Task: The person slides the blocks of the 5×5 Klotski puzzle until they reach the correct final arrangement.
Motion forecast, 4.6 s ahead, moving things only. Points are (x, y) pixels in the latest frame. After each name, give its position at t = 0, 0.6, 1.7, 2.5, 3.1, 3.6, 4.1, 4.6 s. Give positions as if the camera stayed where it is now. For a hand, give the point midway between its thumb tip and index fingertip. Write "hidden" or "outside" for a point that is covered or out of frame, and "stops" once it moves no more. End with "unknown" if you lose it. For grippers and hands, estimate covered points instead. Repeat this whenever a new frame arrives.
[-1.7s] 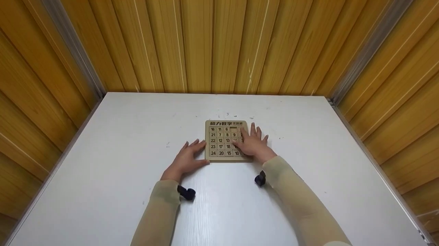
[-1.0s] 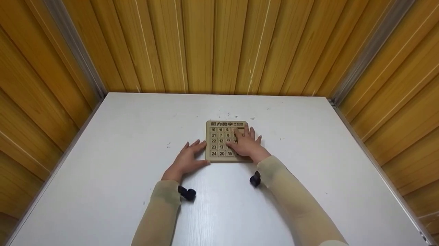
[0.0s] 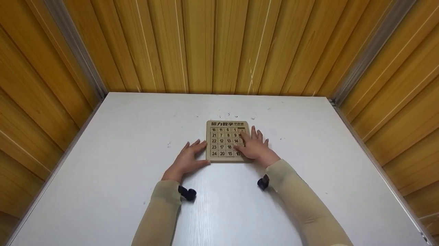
right hand: (241, 139) (240, 147) (238, 149) (238, 157) (239, 154) (239, 162) (239, 161) (231, 167)

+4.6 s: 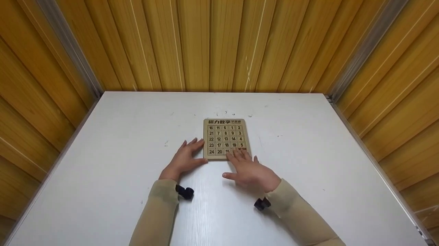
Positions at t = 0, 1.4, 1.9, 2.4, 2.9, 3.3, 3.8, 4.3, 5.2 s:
right hand: (229, 165) (224, 169) (229, 168) (217, 170) (217, 170) unknown

